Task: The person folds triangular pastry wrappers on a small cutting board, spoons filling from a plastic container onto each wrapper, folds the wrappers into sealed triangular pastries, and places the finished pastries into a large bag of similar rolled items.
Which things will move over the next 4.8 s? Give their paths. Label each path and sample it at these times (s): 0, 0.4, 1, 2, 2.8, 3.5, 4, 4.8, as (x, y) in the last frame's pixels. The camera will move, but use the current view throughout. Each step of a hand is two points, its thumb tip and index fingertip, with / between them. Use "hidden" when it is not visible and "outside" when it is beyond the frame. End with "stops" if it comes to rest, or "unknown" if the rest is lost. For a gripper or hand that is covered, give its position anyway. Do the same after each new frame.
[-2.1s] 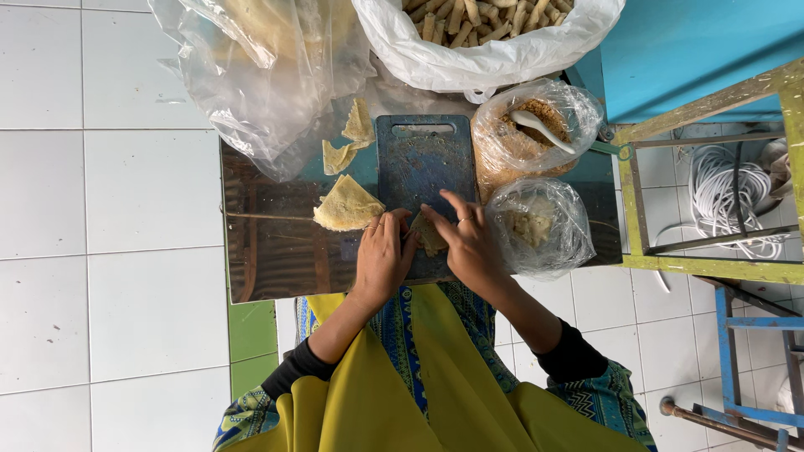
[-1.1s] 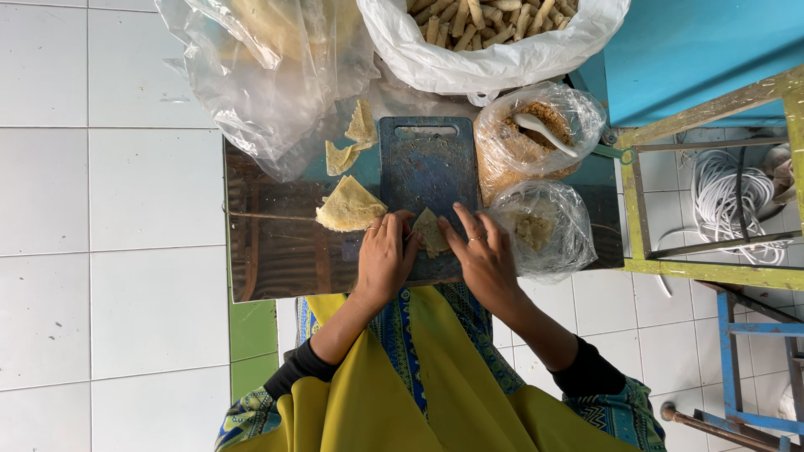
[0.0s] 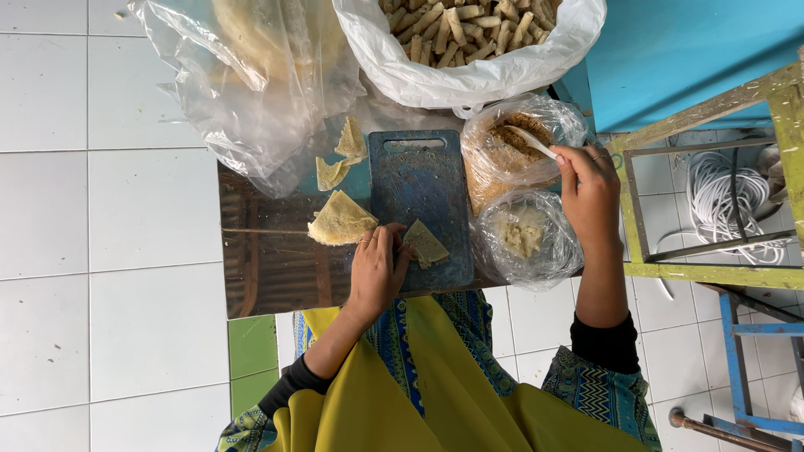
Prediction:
white plastic spoon: (533, 142) (537, 141) (469, 224) (445, 242) (543, 139) stops
left hand: (410, 244)/(400, 230) (410, 244)/(400, 230) (408, 246)/(400, 228) (405, 254)/(398, 225) (402, 258)/(404, 229) (408, 244)/(400, 229) (411, 250)/(405, 226) (412, 240)/(405, 220)
right hand: (561, 157)/(555, 149) (573, 151)/(569, 146) (514, 236)/(507, 225) (488, 262)/(487, 256) (435, 258)/(450, 251) (425, 267)/(428, 238) (424, 246)/(428, 231) (426, 243)/(436, 240)

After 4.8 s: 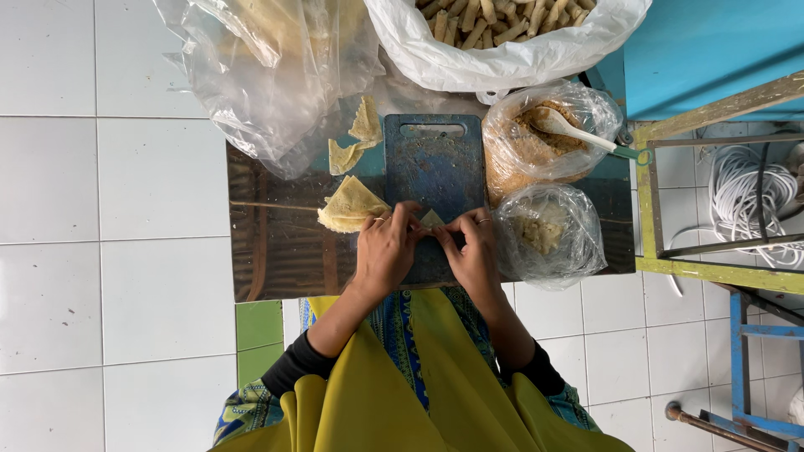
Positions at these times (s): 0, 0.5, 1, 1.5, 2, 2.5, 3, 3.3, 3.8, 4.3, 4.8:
triangular pastry wrapper: (431, 223) (431, 223) (430, 219) (433, 213) (559, 33) hidden hidden hidden hidden hidden hidden
triangular pastry wrapper: hidden hidden hidden hidden hidden hidden (406, 180) (429, 221) (430, 232) (435, 223) (435, 223)
torn wrapper scrap: (343, 156) (343, 156) (343, 156) (343, 156) (343, 156) (343, 156) (343, 156) (343, 156) (347, 156) (351, 156) (433, 229)
left hand: (423, 227)/(417, 208) (423, 227)/(418, 226) (411, 238)/(422, 213) (408, 233)/(425, 197) (339, 211)/(332, 195) (328, 216)/(312, 192) (357, 221)/(330, 189) (349, 217)/(333, 197) (357, 122)/(360, 108) (351, 155)/(337, 143) (434, 245)/(416, 215)
right hand: (437, 231)/(447, 229) (442, 230)/(443, 223) (455, 248)/(443, 223) (451, 228)/(443, 199) (570, 91)/(582, 79) (362, 223)/(363, 213) (442, 180)/(438, 180) (454, 244)/(452, 230) (445, 246)/(448, 228) (463, 241)/(467, 225) (442, 244)/(439, 226)

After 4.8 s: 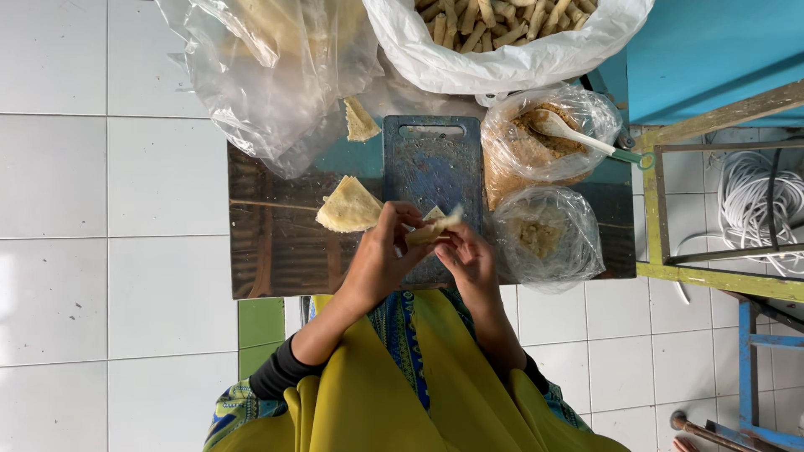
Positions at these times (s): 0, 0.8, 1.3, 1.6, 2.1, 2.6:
torn wrapper scrap: (431, 230) (445, 237) (434, 243) (444, 241) stops
left hand: (432, 247)/(415, 216) (431, 239)/(415, 214) (421, 244)/(415, 223) (420, 252)/(432, 245) stops
right hand: (441, 245)/(439, 228) (443, 243)/(447, 231) (439, 249)/(447, 238) (463, 251)/(471, 241) (556, 258)/(532, 228) (556, 265)/(539, 242)

